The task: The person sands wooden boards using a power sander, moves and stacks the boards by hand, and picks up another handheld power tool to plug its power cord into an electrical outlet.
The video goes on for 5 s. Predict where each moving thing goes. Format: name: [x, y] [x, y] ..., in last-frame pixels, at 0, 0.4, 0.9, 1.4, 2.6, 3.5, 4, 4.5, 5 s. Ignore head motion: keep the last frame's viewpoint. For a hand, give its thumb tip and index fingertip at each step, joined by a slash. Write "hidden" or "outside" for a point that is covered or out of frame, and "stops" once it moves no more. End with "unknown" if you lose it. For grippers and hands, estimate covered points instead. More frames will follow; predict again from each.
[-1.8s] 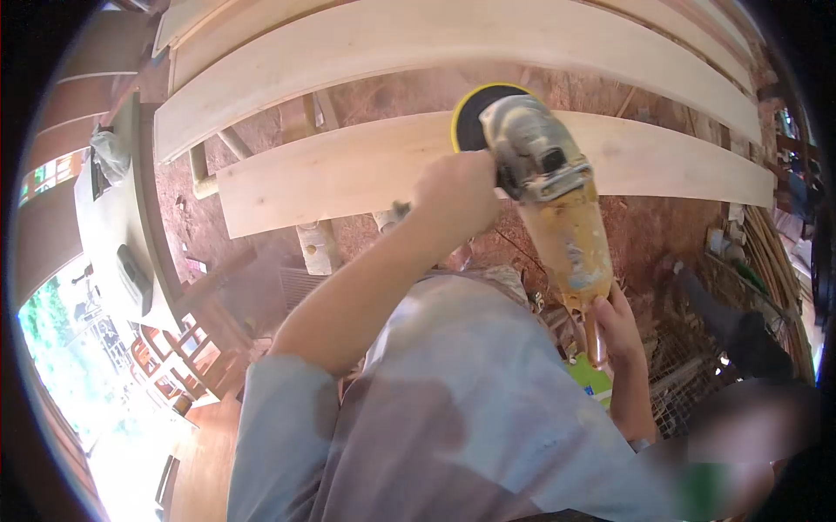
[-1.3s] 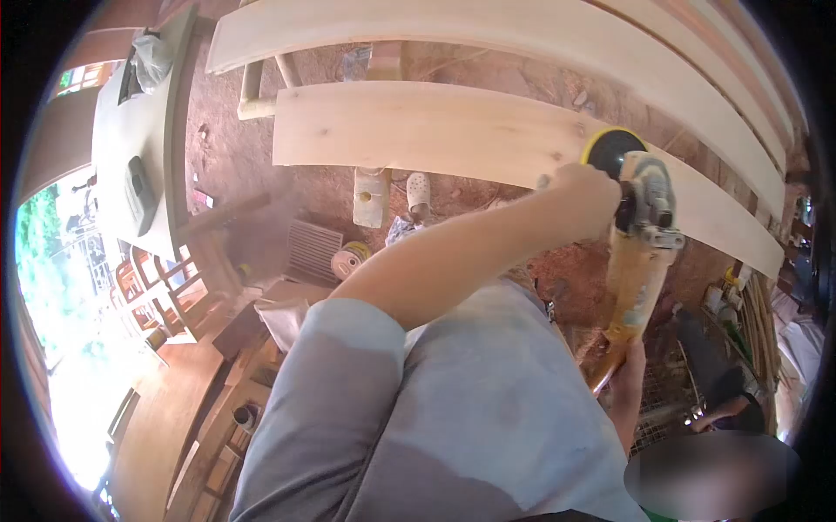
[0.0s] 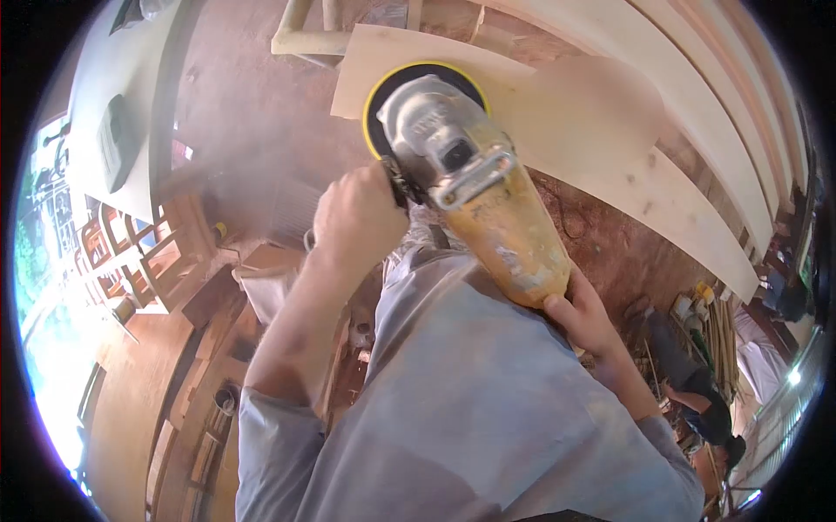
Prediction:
yellow power disc sander: [481, 196] [532, 198] [651, 240] [695, 290] [564, 189] [738, 322] [724, 320] [628, 298] [632, 238]
left hand: [390, 196]/[387, 187] [466, 196]/[463, 174] [608, 241]/[599, 233] [678, 291]/[673, 283] [490, 179]/[487, 159] [746, 305]/[743, 301] [724, 313]/[723, 307] [585, 305]/[575, 295] [572, 229]/[563, 205]
right hand: [546, 295]/[546, 246] [592, 289]/[590, 242] [677, 310]/[665, 276] [694, 344]/[685, 321] [626, 276]/[616, 229] [716, 364]/[707, 353] [704, 365]/[699, 354] [644, 361]/[643, 324] [675, 304]/[661, 257]

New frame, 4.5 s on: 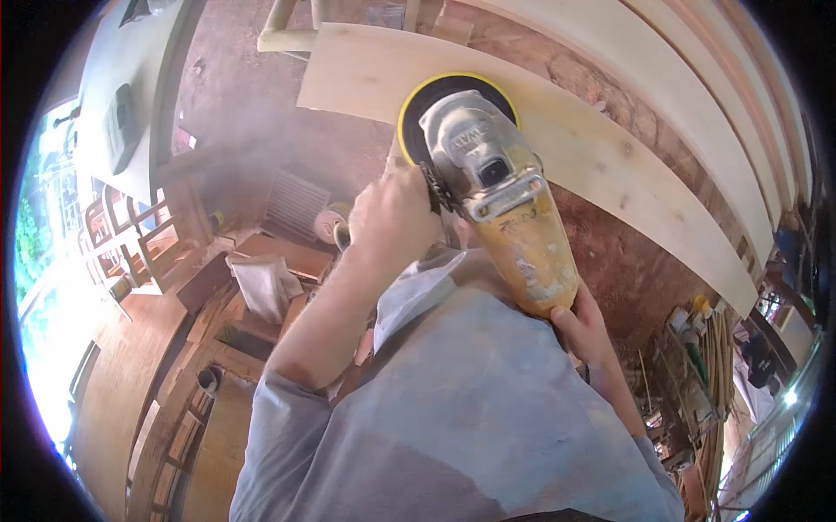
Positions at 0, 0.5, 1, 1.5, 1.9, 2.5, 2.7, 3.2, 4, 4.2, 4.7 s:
yellow power disc sander: [503, 206] [440, 99] [673, 123] [722, 257] [534, 90] [511, 103] [529, 80] [710, 193] [750, 368] [740, 391] [723, 418]
left hand: [425, 201]/[416, 192] [355, 95]/[353, 82] [616, 72]/[608, 62] [716, 220]/[711, 199] [431, 69]/[422, 63] [379, 69]/[371, 62] [389, 58]/[378, 49] [671, 154]/[661, 146] [761, 340]/[760, 334] [752, 368]/[753, 360] [732, 399]/[732, 390]
right hand: [552, 306]/[557, 262] [533, 175]/[528, 141] [706, 214]/[689, 196] [695, 349]/[685, 326] [615, 231]/[605, 189] [620, 242]/[593, 190] [648, 206]/[627, 173] [740, 264]/[721, 232] [742, 395]/[738, 384] [730, 415]/[725, 405] [709, 452]/[708, 434]

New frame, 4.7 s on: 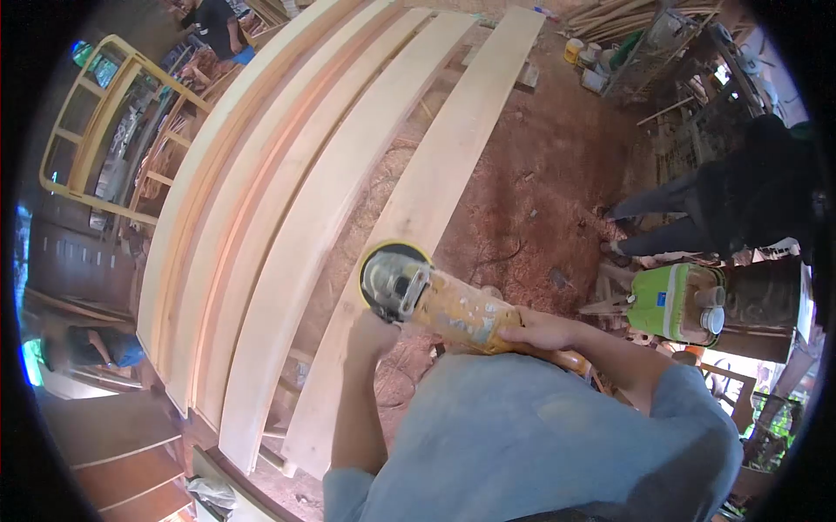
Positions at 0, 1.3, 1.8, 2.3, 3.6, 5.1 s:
yellow power disc sander: [444, 304] [331, 418] [463, 307] [529, 233] [472, 126] [510, 103]
pale wooden board with knots: [425, 202] [425, 202] [425, 202] [425, 202] [425, 202] [384, 98]
left hand: [394, 320]/[390, 315] [304, 446]/[291, 427] [404, 322]/[405, 312] [522, 248]/[511, 232] [581, 92]/[583, 82] [374, 134]/[354, 142]
right hand: [500, 329]/[487, 318] [393, 401]/[386, 390] [509, 312]/[468, 319] [551, 244]/[511, 266] [533, 200]/[533, 191] [535, 177]/[536, 174]

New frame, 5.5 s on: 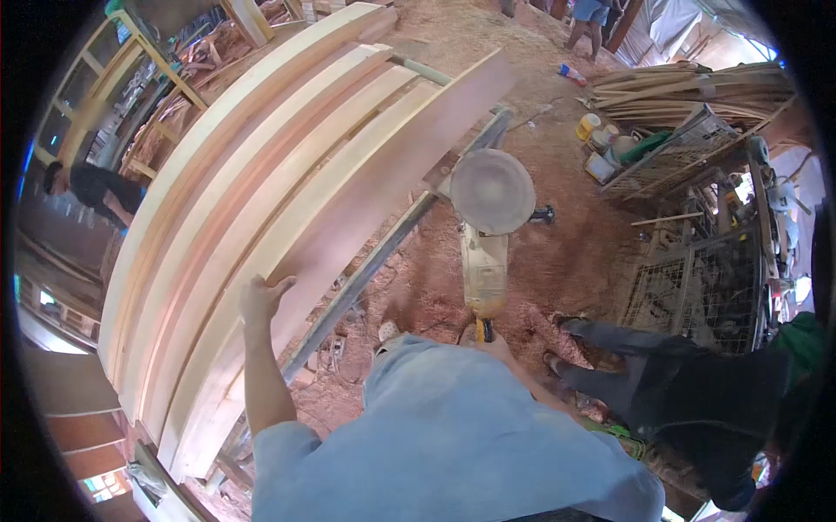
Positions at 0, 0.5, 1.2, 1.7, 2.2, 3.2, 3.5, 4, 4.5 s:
yellow power disc sander: [486, 245] [482, 238] [483, 235] [484, 240] [480, 251] [475, 235] [478, 237] [443, 284] [457, 274]
pale wooden board with knots: [320, 235] [269, 179] [264, 202] [290, 236] [280, 245] hidden hidden hidden hidden
pale wooden board with dark streak: [255, 215] [255, 215] [255, 215] [255, 215] [255, 215] [267, 190] [277, 225] [244, 310] [219, 338]
left hand: [295, 281]/[265, 291] [199, 264]/[173, 281] [192, 298]/[177, 317] [251, 334]/[219, 318] [295, 287]/[273, 271] [203, 252]/[189, 268] [217, 265]/[204, 279] [194, 334]/[191, 333] [184, 337]/[185, 338]
right hand: [468, 343]/[474, 335] [455, 336]/[472, 319] [449, 334]/[453, 330] [456, 337]/[460, 335] [449, 348]/[452, 347] [439, 334]/[444, 334] [440, 335]/[446, 334] [416, 367]/[417, 368] [430, 356]/[428, 359]

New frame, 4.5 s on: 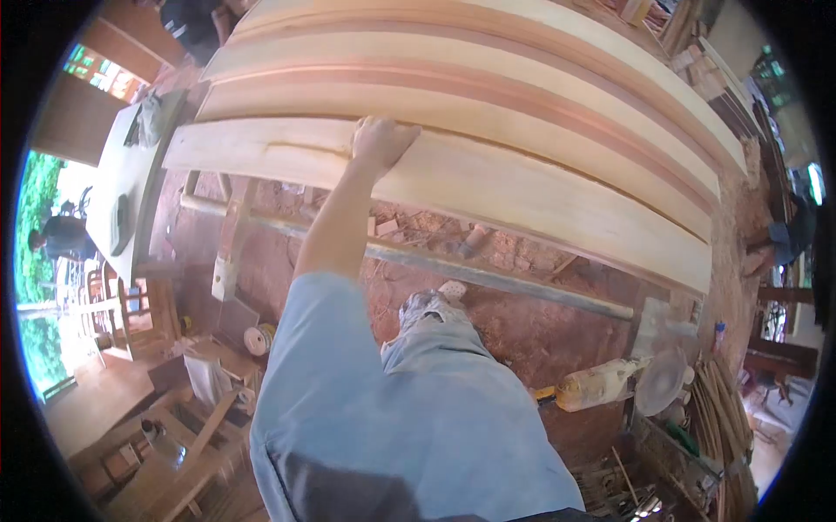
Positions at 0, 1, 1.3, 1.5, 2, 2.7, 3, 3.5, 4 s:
yellow power disc sander: [614, 382] [637, 366] [636, 372] [632, 360] [639, 350] [646, 355] [641, 364] [638, 390] [648, 390]
pale wooden board with dark streak: [451, 176] [584, 195] [584, 202] [461, 138] stops
reddish-tan wooden board: [464, 115] [464, 115] [464, 115] [464, 115] [569, 111] [638, 121] [659, 148] [546, 252] [644, 323]
left hand: [425, 125]/[412, 121] [634, 200]/[612, 172] [642, 194]/[618, 183] [584, 131]/[565, 108] [514, 91]/[513, 83] [578, 69]/[565, 46] [628, 94]/[607, 58] [537, 270]/[506, 239] [601, 351]/[600, 331]
right hand: [531, 390]/[525, 389] [563, 394]/[563, 397] [568, 395]/[568, 398] [558, 379]/[560, 384] [563, 348]/[562, 352] [572, 358]/[568, 360] [570, 364]/[567, 365] [560, 395]/[558, 396] [567, 411]/[561, 410]

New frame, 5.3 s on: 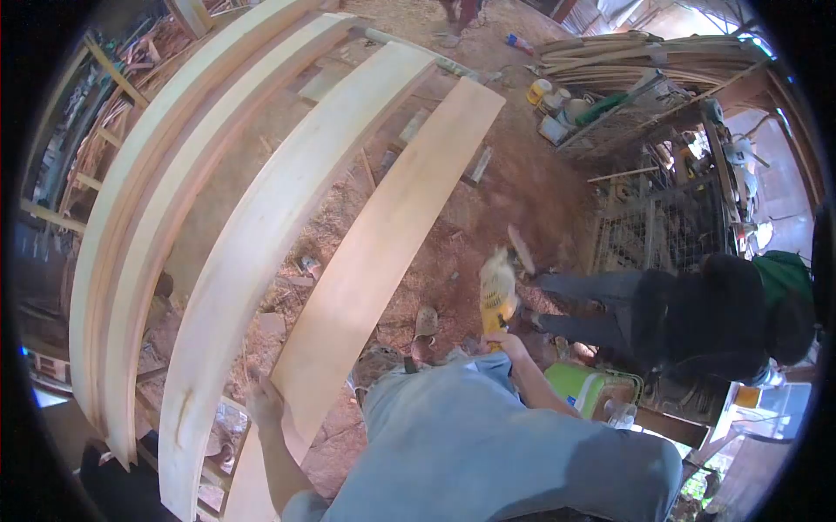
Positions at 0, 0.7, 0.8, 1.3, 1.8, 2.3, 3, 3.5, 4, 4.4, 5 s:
yellow power disc sander: [499, 281] [458, 194] [462, 185] [465, 194] [503, 249] hidden hidden hidden hidden hidden hidden
reddish-tan wooden board: [359, 281] [328, 371] [328, 377] [321, 378] [283, 513] stops
left hand: [263, 372]/[266, 387] [272, 409]/[275, 417] [272, 401]/[280, 410] [275, 404]/[278, 404] [388, 483]/[383, 479] outside outside outside outside outside outside
right hand: [484, 333]/[482, 335] [477, 302]/[478, 286] [483, 280]/[481, 270] [488, 277]/[487, 281] [482, 340]/[485, 326] [354, 442]/[349, 423] outside [265, 521]/[258, 514] [260, 518]/[254, 513] [254, 519]/[250, 514] unknown

